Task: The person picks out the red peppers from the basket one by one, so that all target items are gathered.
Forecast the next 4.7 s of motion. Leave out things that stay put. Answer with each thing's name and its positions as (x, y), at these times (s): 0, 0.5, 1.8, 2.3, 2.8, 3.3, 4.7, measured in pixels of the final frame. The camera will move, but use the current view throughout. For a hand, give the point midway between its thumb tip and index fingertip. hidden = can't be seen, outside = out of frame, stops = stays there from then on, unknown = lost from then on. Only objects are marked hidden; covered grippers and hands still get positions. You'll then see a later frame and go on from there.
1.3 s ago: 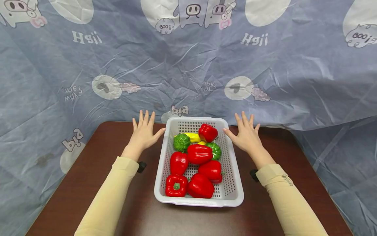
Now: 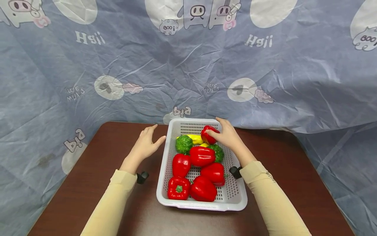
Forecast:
red bell pepper: (210, 135) (210, 134) (211, 129) (228, 122) (255, 132) (256, 149) (248, 152)
left hand: (165, 131) (168, 138) (170, 150) stops
right hand: (216, 124) (215, 129) (217, 130) (237, 122) (265, 129) (265, 146) (260, 146)

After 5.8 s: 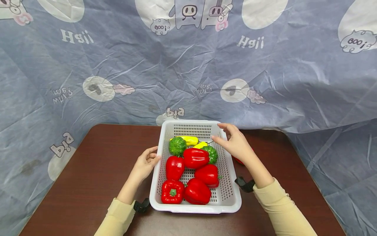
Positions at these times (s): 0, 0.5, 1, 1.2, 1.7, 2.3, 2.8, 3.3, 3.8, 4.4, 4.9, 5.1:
red bell pepper: (196, 158) (196, 158) (194, 159) (195, 159) (196, 158) (203, 145) (236, 132) (264, 140) (266, 149) (265, 154) stops
right hand: (220, 131) (201, 144) (199, 153) (199, 155) (199, 156) (209, 142) (245, 129) (274, 137) (277, 148) (275, 153) stops

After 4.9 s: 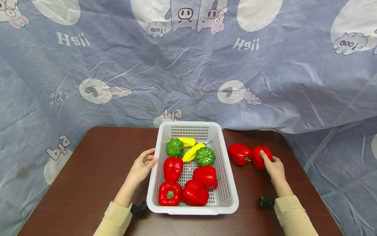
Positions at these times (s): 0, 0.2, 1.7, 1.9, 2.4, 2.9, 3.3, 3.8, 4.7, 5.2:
red bell pepper: (205, 177) (205, 177) (205, 177) (205, 177) (205, 177) (205, 177) (205, 177) (205, 177) (203, 167) (211, 151)
right hand: (272, 155) (272, 155) (244, 124) (231, 130) (211, 141) (205, 155) (205, 166) (208, 176) (209, 165) (219, 149)

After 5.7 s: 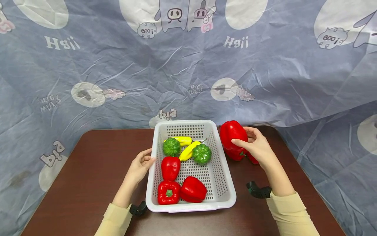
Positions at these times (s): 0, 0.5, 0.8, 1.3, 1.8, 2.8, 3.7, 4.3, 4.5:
red bell pepper: (233, 136) (248, 150) (248, 162) (247, 168) stops
right hand: (243, 133) (257, 149) (257, 161) (256, 166) (256, 165) (258, 156) (219, 132) (198, 146) (194, 153)

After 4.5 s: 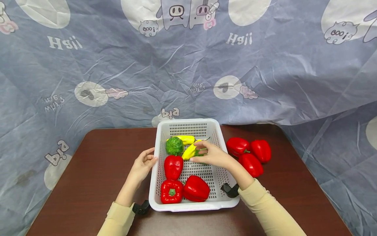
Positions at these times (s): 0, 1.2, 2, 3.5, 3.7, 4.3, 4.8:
red bell pepper: (196, 189) (197, 189) (196, 184) (223, 145) (238, 142) (270, 148) (276, 159)
right hand: (197, 152) (193, 184) (196, 181) (232, 139) (248, 137) (281, 145) (286, 156)

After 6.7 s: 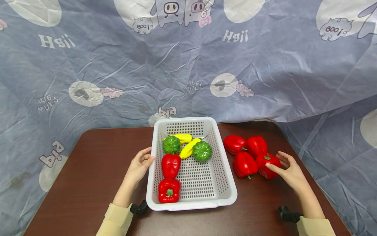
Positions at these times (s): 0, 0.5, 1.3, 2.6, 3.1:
right hand: (279, 158) (272, 141) (209, 136) (176, 154) (174, 158)

